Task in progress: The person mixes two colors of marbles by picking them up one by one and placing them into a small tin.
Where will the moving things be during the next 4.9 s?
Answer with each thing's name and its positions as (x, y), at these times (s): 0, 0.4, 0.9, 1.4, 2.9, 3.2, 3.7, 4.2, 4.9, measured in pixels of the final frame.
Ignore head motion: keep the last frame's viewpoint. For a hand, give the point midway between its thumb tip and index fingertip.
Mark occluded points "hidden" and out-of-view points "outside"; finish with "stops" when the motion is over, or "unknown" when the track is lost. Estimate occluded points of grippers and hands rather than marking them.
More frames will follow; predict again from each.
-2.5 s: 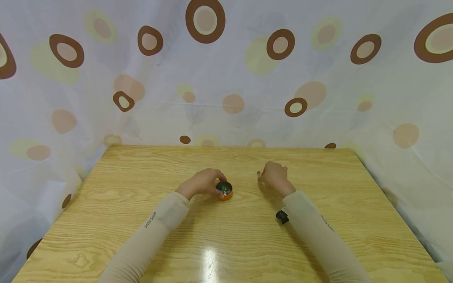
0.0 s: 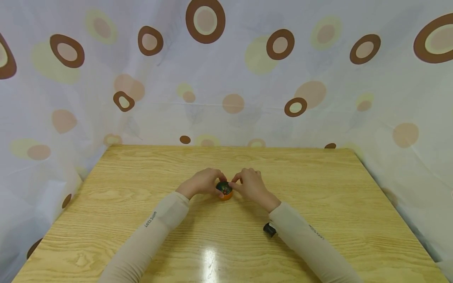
small glass marble: (259, 173) (259, 173) (259, 173) (258, 173) (252, 175) (248, 175) (237, 178) (231, 183) (228, 185)
right hand: (235, 183) (241, 179) (256, 171) (263, 168) (257, 173) (252, 175) (241, 177) (234, 181) (232, 183)

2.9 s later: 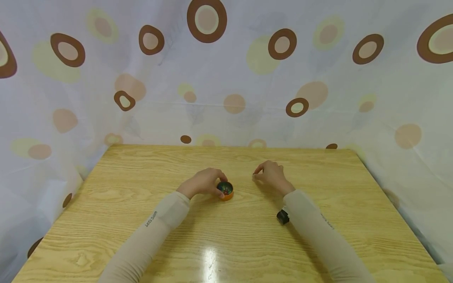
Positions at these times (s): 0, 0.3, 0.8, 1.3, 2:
small glass marble: (253, 175) (249, 175) (238, 179) (232, 184) (229, 185)
right hand: (258, 174) (253, 175) (242, 178) (235, 182) (233, 184)

